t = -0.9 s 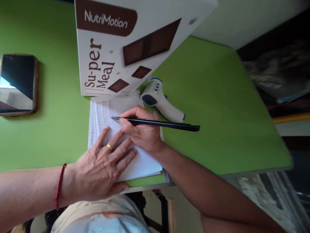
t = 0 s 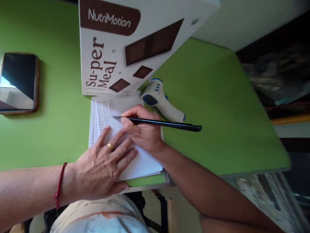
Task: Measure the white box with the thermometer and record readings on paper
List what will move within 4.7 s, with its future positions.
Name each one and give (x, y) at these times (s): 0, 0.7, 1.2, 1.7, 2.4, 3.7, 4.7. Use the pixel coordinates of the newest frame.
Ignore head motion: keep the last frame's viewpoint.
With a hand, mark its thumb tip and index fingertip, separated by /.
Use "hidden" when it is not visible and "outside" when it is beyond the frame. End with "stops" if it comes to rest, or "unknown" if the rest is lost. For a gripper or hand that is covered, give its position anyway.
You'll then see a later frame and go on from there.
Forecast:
black pen: (158, 123) (162, 122) (161, 122) (162, 123) (161, 122) (142, 123) (142, 123)
right hand: (120, 118)/(122, 122) (124, 117)/(124, 122) (123, 118)/(124, 122) (125, 118)/(125, 121) (122, 116)/(124, 121) (152, 97)/(145, 95) (130, 97)/(127, 106)

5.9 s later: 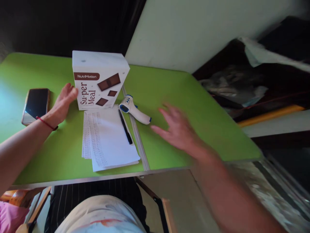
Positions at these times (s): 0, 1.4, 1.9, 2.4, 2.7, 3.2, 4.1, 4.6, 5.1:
white and blue infrared thermometer: (134, 110) (111, 114) (112, 114) (114, 114) (114, 113) (114, 114) (130, 108) (132, 113) (132, 113)
black pen: (125, 127) (125, 127) (125, 127) (125, 127) (125, 127) (125, 127) (125, 127) (128, 115) (128, 120)
right hand: (151, 124)/(153, 110) (104, 118)/(105, 123) (104, 117)/(105, 122) (106, 120)/(105, 122) (106, 120)/(104, 121) (106, 120)/(105, 121) (125, 115)/(133, 114) (124, 119)/(118, 113) unknown

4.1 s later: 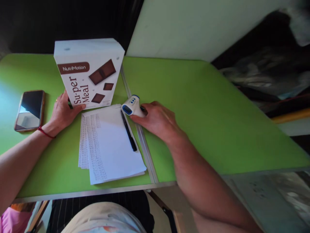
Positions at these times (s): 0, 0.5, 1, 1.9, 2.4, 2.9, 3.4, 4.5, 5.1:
white Super Meal box: (91, 76) (97, 82) stops
white and blue infrared thermometer: (134, 108) (136, 115) stops
black pen: (129, 131) (132, 117) (133, 123) (133, 135) (135, 134) (135, 133) (134, 133) (135, 132) (128, 139)
right hand: (129, 115)/(137, 114) (126, 122)/(120, 114) unknown

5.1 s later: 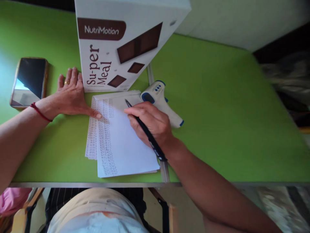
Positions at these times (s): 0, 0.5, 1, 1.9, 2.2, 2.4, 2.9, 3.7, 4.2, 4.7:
white Super Meal box: (123, 44) (122, 45) (117, 33) (124, 37) (124, 37) (124, 38) (125, 37) (126, 40) (110, 30) (112, 39)
white and blue infrared thermometer: (161, 102) (155, 96) (166, 85) (140, 101) (140, 102) (139, 102) (140, 101) (164, 89) (151, 94) (157, 101)
black pen: (146, 131) (135, 143) stops
left hand: (108, 118)/(84, 71) (104, 86)/(82, 49) (97, 77)/(85, 50) (103, 80)/(99, 68) (104, 82)/(99, 69) (104, 83)/(98, 69) (103, 85)/(97, 68) (98, 83)/(87, 52) (91, 78)/(74, 43) (98, 101)/(78, 65)
right hand: (131, 113)/(120, 113) (145, 102)/(148, 90) (149, 103)/(154, 99) (126, 109)/(127, 119) (125, 109)/(128, 120) (124, 110)/(127, 120) (123, 110)/(127, 120) (145, 111)/(152, 100) (142, 106)/(149, 101) (121, 118)/(127, 109)

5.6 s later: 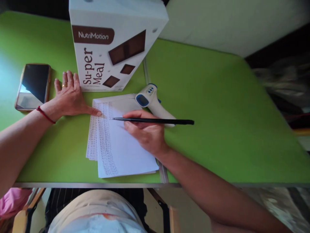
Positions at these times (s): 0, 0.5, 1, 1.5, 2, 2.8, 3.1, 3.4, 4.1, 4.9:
black pen: (154, 120) (149, 128) (148, 128) (150, 127) (149, 128) (152, 127) (154, 126) (153, 126) (153, 126) (150, 125)
right hand: (121, 120)/(120, 120) (117, 122)/(118, 126) (117, 122)/(118, 127) (119, 121)/(120, 126) (117, 122)/(121, 126) (120, 122)/(122, 127) (123, 120)/(124, 125) (122, 120)/(123, 125) (123, 120)/(123, 125) (121, 119)/(121, 123)

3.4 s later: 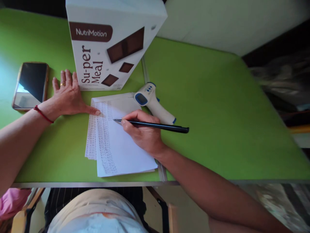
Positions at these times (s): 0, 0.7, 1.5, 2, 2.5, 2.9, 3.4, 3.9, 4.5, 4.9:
white Super Meal box: (111, 47) (111, 47) (111, 47) (111, 47) (107, 45) (103, 34) (115, 54) (116, 53) stops
white and blue infrared thermometer: (153, 103) (153, 103) (153, 103) (153, 103) (147, 93) (149, 92) (135, 106) stops
black pen: (152, 125) (152, 125) (149, 124) (155, 129) (139, 144) stops
left hand: (103, 115)/(83, 71) (98, 114)/(83, 71) (101, 114)/(83, 69) (99, 113)/(82, 71) (100, 86)/(84, 56) (101, 78)/(87, 65) (104, 85)/(97, 77) (105, 93)/(97, 77) stops
right hand: (121, 119)/(121, 124) (121, 119)/(122, 124) (119, 118)/(120, 122) (125, 116)/(121, 116) (145, 104)/(135, 95) (140, 100)/(146, 98) (125, 111)/(124, 118) (124, 113)/(120, 120) (124, 115)/(119, 119) (124, 116)/(120, 120)

